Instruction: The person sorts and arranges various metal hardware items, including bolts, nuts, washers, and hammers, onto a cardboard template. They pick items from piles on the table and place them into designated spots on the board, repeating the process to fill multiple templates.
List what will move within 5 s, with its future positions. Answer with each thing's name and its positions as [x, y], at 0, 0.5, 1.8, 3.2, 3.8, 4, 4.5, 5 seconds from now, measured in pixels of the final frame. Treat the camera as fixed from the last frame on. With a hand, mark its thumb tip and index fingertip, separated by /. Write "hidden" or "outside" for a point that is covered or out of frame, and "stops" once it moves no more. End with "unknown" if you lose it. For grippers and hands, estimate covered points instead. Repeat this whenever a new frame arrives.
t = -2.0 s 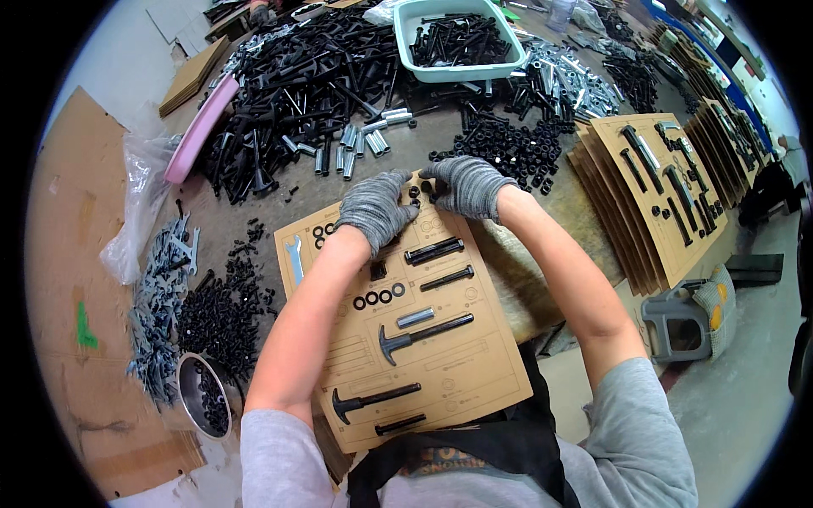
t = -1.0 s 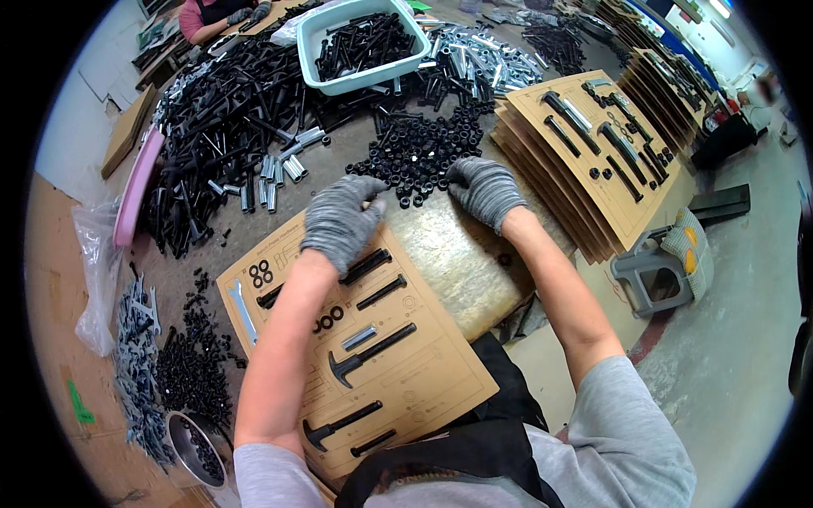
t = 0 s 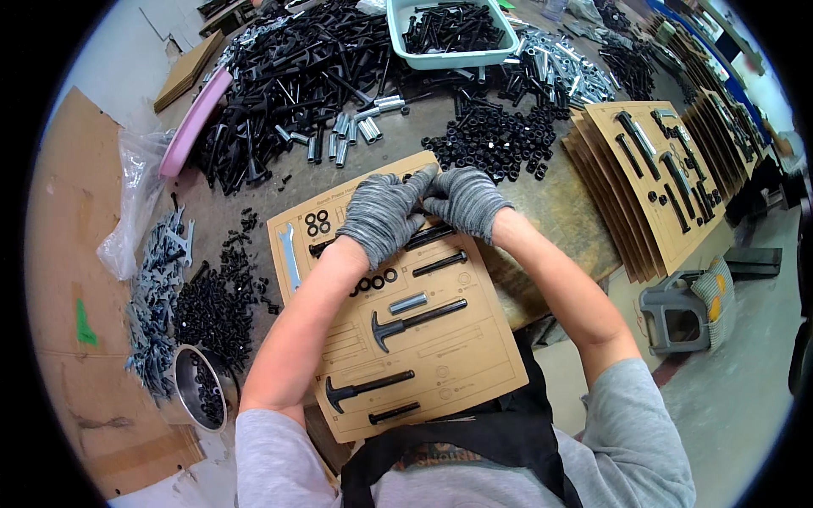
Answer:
left hand: [418, 217]/[430, 168] [466, 195]/[467, 177] [442, 377]/[430, 368] [353, 408]/[348, 398] [301, 394]/[296, 385] [282, 385]/[278, 377] [272, 368]/[269, 363] [268, 371]/[264, 364]
right hand: [428, 202]/[431, 195] [492, 184]/[500, 177] [509, 182]/[525, 172] [453, 364]/[446, 346] [453, 374]/[451, 359] [456, 395]/[455, 379] [479, 277]/[470, 264] [500, 238]/[495, 221]

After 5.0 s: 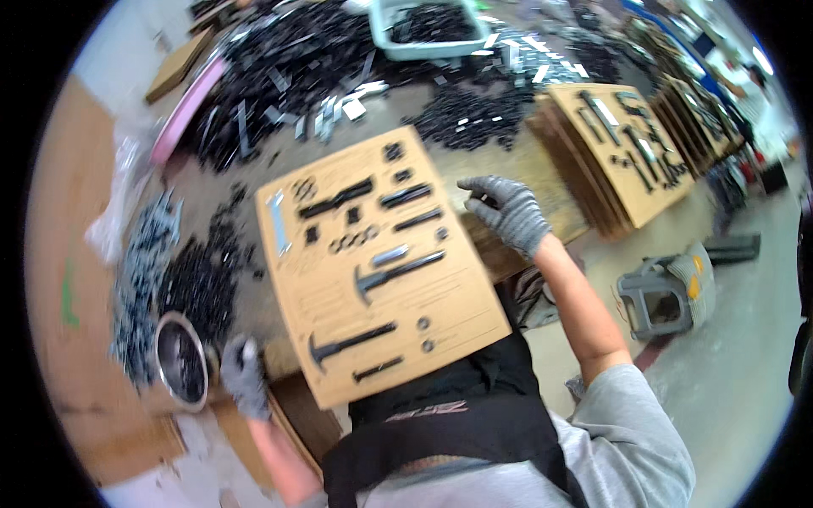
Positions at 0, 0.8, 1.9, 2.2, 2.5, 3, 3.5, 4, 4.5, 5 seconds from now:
handful of black nuts: hidden hidden hidden [481, 161] [483, 168] [332, 170] [294, 263] [312, 258] [314, 255] [307, 264]
left hand: [251, 340]/[248, 334] [473, 162]/[467, 149] [480, 173]/[478, 146] [481, 168]/[480, 156] [486, 173]/[478, 163] [336, 175]/[335, 165] [294, 272]/[290, 260] [308, 263]/[302, 254] [307, 264]/[302, 253] [263, 322]/[262, 314]
right hand: [477, 201]/[472, 186] [504, 152]/[509, 149] [510, 172]/[509, 159] [499, 186]/[499, 176] [504, 174]/[505, 165] [526, 177]/[526, 176] [451, 195]/[450, 184] [329, 257]/[328, 247] [323, 255]/[324, 244] [483, 151]/[487, 147]

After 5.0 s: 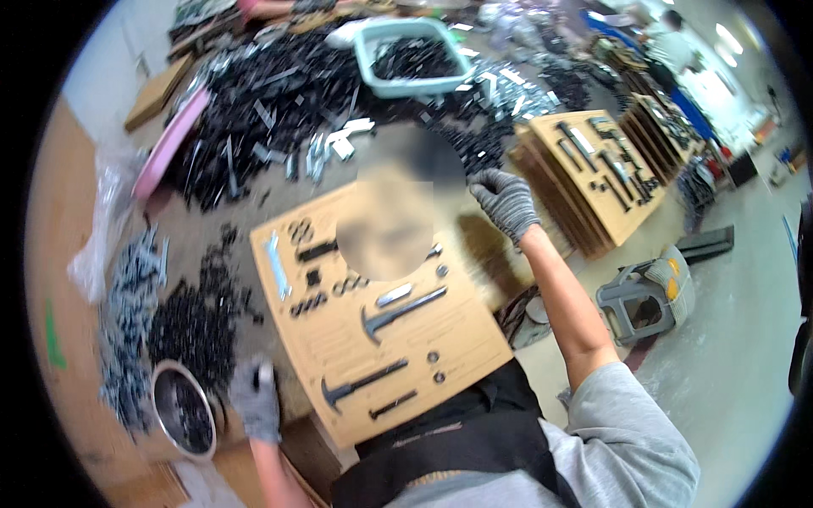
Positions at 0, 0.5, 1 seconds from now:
right hand: [475, 189]/[478, 184] [481, 112]/[482, 110] [488, 92]/[491, 93]

